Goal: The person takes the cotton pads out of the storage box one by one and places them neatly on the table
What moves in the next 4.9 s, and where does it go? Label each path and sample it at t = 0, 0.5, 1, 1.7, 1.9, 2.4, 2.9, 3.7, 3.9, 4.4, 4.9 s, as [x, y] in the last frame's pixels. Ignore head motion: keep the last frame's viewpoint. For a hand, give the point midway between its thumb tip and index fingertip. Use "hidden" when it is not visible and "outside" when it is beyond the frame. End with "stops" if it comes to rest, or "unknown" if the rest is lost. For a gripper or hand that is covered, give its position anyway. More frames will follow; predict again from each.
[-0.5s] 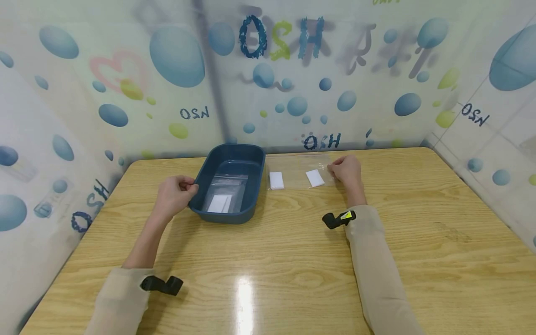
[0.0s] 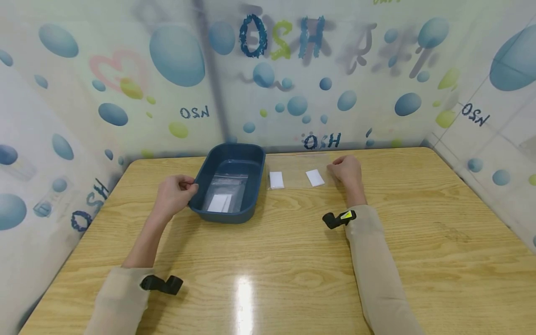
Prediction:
right hand: [327, 166] [330, 158] [324, 152] [311, 146] [306, 145] [293, 145] [278, 147] [257, 155] [252, 159] [243, 166] [236, 171]

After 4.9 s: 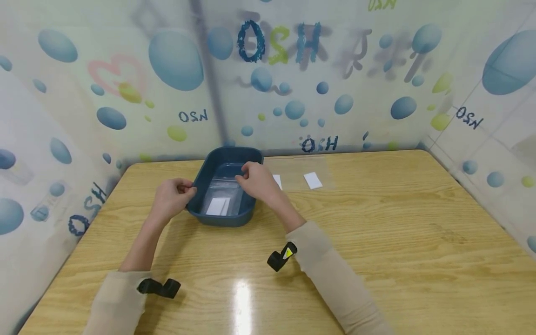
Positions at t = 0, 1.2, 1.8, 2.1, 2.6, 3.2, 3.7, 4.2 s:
right hand: [235, 174] [228, 191] [228, 192] [229, 191] [230, 187] [221, 179] [221, 177] [224, 175]

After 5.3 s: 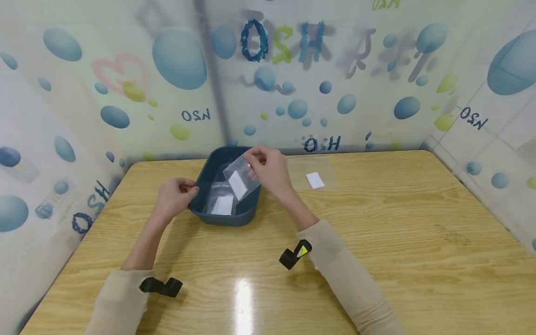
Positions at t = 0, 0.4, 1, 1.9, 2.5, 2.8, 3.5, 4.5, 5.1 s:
cotton pad in clear zip bag: [241, 179] [251, 169] [265, 163] [295, 155] [315, 156] [320, 156] [336, 159] [347, 171] [354, 174]
right hand: [240, 156] [253, 146] [269, 138] [295, 128] [312, 130] [317, 130] [336, 134] [346, 150] [353, 154]

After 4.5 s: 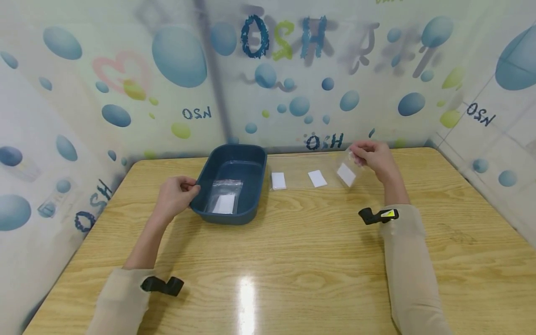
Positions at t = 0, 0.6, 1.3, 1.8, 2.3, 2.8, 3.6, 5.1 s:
right hand: [348, 148] [356, 152] [364, 161] [366, 165] [364, 164] [363, 164] [365, 167] [361, 143]

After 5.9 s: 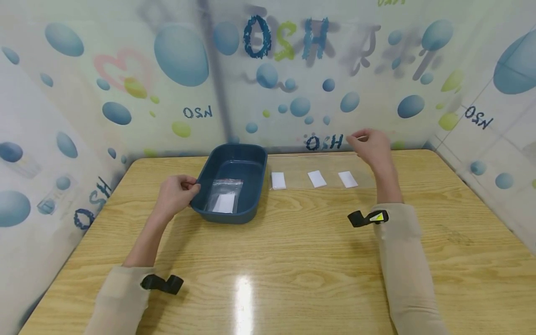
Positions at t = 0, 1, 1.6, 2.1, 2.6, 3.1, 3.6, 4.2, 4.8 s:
right hand: [346, 137] [321, 138] [304, 142] [289, 145] [271, 151] [256, 157] [243, 166] [234, 173] [231, 184]

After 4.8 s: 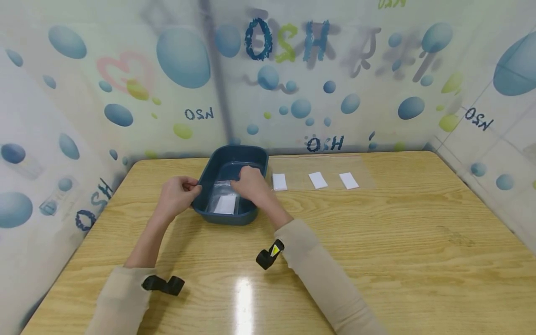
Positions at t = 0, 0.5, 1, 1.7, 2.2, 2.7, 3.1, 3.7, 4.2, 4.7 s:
cotton pad in clear zip bag: [225, 199] [225, 199] [224, 199] [224, 198] [223, 196] [222, 193] [219, 192] [222, 188] [223, 181] [234, 173]
right hand: [233, 185] [233, 190] [233, 193] [232, 193] [231, 188] [223, 184] [219, 182] [219, 175] [224, 170] [235, 164]

